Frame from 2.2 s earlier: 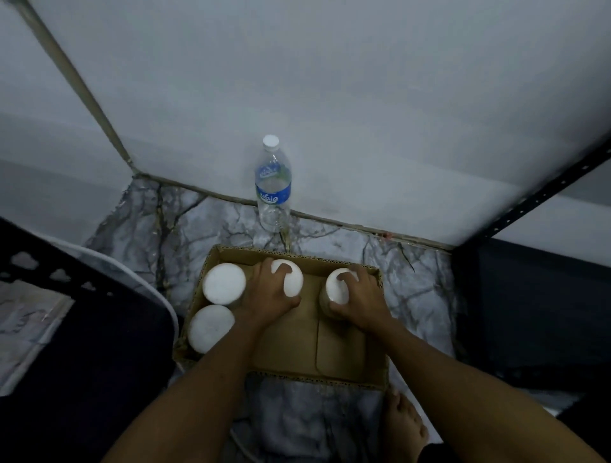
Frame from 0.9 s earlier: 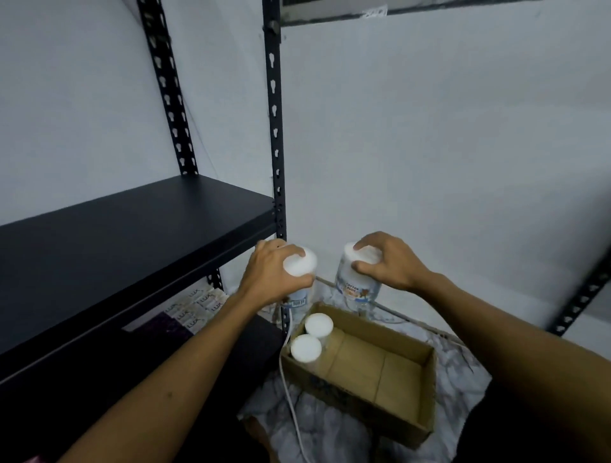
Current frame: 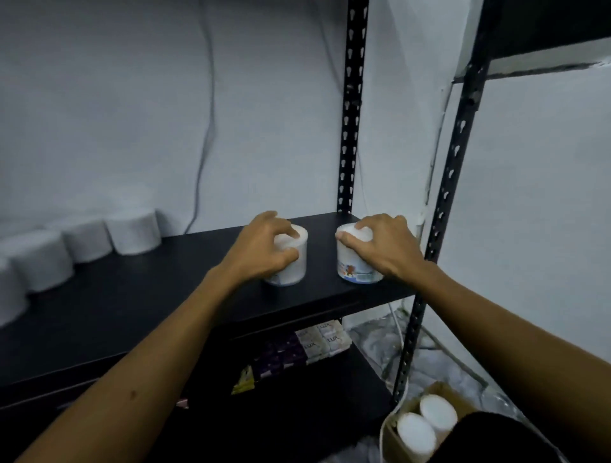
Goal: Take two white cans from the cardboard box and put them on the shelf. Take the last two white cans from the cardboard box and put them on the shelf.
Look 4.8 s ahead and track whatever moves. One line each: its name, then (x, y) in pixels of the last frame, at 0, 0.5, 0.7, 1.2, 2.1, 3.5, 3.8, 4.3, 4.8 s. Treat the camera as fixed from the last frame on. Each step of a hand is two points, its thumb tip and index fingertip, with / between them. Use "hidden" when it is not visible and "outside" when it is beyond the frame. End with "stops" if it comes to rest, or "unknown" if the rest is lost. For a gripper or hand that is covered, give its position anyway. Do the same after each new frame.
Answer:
white cotton bud can: (286, 255) (170, 262) (127, 268) (71, 273) (59, 274) hidden hidden hidden hidden
white cotton bud can: (359, 254) (227, 246) (190, 247) (124, 252) (110, 249) hidden hidden hidden hidden
left hand: (292, 251)/(296, 241) (177, 251)/(155, 250) (131, 253)/(108, 255) (71, 256)/(51, 260) (73, 267)/(65, 265) (439, 305)/(435, 310) (458, 365)/(454, 368) (434, 428)/(425, 413) (434, 452)/(425, 414)
right hand: (340, 231)/(355, 242) (218, 232)/(222, 236) (183, 236)/(184, 233) (128, 245)/(118, 235) (135, 252)/(118, 237) (466, 322)/(462, 317) (515, 384)/(512, 376) (457, 403)/(456, 390) (437, 435)/(433, 402)

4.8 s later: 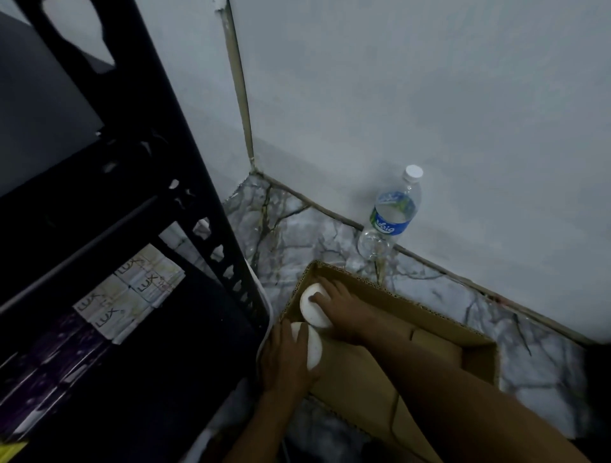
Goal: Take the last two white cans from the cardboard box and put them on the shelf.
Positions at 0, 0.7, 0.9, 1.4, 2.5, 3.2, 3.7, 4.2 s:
white cotton bud can: (305, 347) (312, 367) (288, 390) hidden hidden hidden hidden hidden
white cotton bud can: (317, 305) (369, 330) (371, 334) (358, 427) hidden hidden hidden hidden
left hand: (322, 361)/(304, 318) (331, 386)/(307, 319) (306, 384)/(278, 313) unknown
right hand: (322, 330)/(311, 292) (364, 364)/(377, 305) (367, 365)/(378, 296) outside/(332, 281) unknown

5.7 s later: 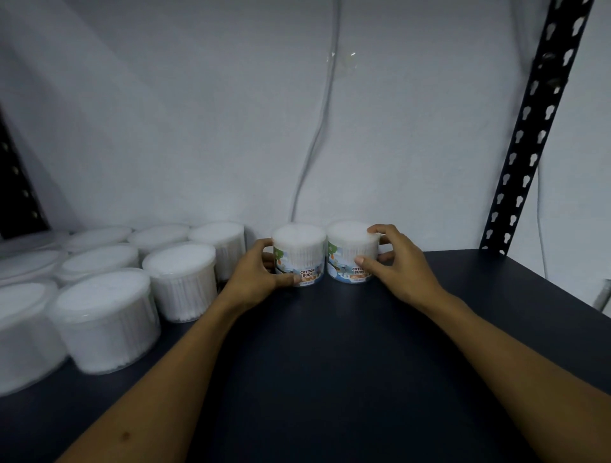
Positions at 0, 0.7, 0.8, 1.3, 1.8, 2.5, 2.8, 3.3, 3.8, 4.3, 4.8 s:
white cotton bud can: (299, 255) (299, 255) (300, 255) (365, 251) (440, 241) (431, 240) stops
white cotton bud can: (352, 252) (352, 252) (354, 253) (423, 251) (497, 241) (484, 238) stops
left hand: (301, 281)/(282, 242) (298, 280)/(281, 244) (300, 280)/(284, 246) (364, 277)/(347, 242) (442, 263)/(418, 231) (433, 260)/(415, 230) (431, 260)/(402, 227) stops
right hand: (360, 258)/(368, 230) (361, 258)/(372, 226) (363, 258)/(373, 227) (432, 259)/(444, 228) (504, 249)/(518, 218) (496, 250)/(509, 232) (497, 252)/(506, 237) (504, 252)/(501, 240) (499, 259)/(489, 240) stops

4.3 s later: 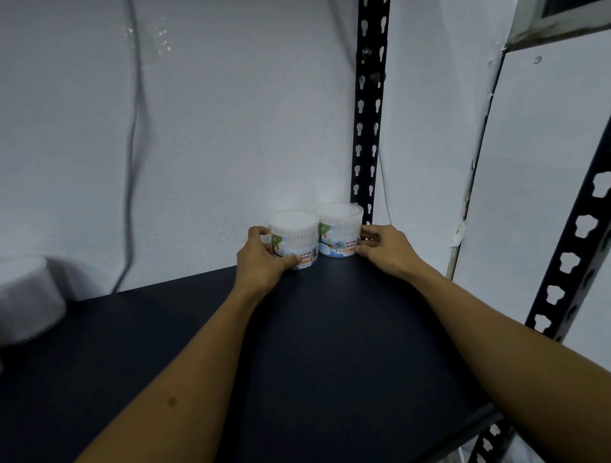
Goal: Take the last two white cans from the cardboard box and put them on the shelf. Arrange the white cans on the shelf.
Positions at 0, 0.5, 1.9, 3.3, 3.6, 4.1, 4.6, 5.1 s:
white cotton bud can: outside outside outside outside outside (94, 328) (145, 293) (148, 289)
white cotton bud can: outside outside outside outside outside (186, 299) (211, 282) (211, 280)
left hand: (299, 258)/(270, 230) (299, 257)/(270, 230) (135, 406)/(135, 399) outside outside (101, 364)/(81, 308) (162, 310)/(132, 273) (157, 307)/(140, 261)
right hand: (358, 249)/(349, 232) (358, 250)/(350, 231) (255, 357)/(255, 333) outside outside (169, 321)/(195, 265) (209, 275)/(223, 254) (239, 274)/(221, 256)

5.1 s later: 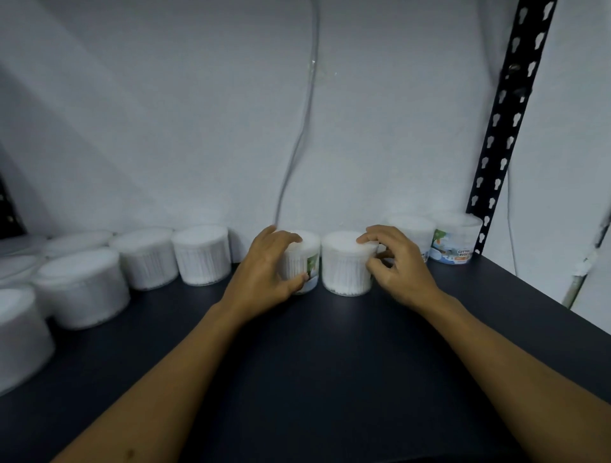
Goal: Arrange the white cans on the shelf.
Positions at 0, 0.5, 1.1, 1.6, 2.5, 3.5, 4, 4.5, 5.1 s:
white cotton bud can: (297, 262) (291, 269) (297, 261) (300, 262) (303, 259) (315, 247) stops
white cotton bud can: (347, 263) (344, 263) (349, 260) (350, 260) (354, 257) (362, 245) stops
left hand: (307, 275)/(298, 239) (303, 271)/(288, 248) (290, 269)/(283, 240) (290, 270)/(283, 238) (294, 279)/(282, 234) (313, 264)/(289, 223) (311, 264)/(292, 238) stops
right hand: (372, 261)/(358, 244) (373, 259)/(359, 244) (364, 259)/(361, 245) (362, 256)/(362, 243) (365, 256)/(369, 237) (377, 248)/(377, 226) (387, 252)/(380, 224) (383, 252)/(376, 226) (381, 251)/(376, 226)

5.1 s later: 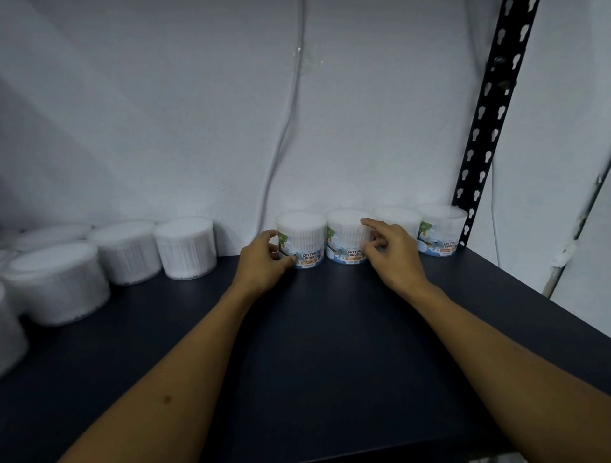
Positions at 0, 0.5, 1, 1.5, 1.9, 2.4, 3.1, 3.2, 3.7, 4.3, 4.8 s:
white cotton bud can: (10, 334) (10, 334) (10, 334) (10, 334) (10, 334) outside outside outside (87, 308) (266, 279) (383, 273)
white cotton bud can: (59, 283) (59, 283) (59, 283) (59, 283) (59, 283) (53, 283) (56, 292) (58, 293) (152, 288) (327, 277) (455, 278)
left hand: (295, 257)/(281, 230) (295, 257)/(278, 231) (265, 287)/(263, 276) (139, 323)/(133, 323) outside outside outside outside (71, 334)/(48, 299) (272, 300)/(261, 266) (404, 292)/(396, 260)
right hand: (368, 243)/(363, 218) (366, 243)/(364, 216) (354, 260)/(350, 237) (243, 310)/(237, 293) (95, 315)/(99, 275) (45, 303)/(35, 259) (48, 305)/(51, 272) (53, 306)/(55, 273) (148, 296)/(148, 267) (332, 289)/(334, 261) (465, 288)/(468, 263)

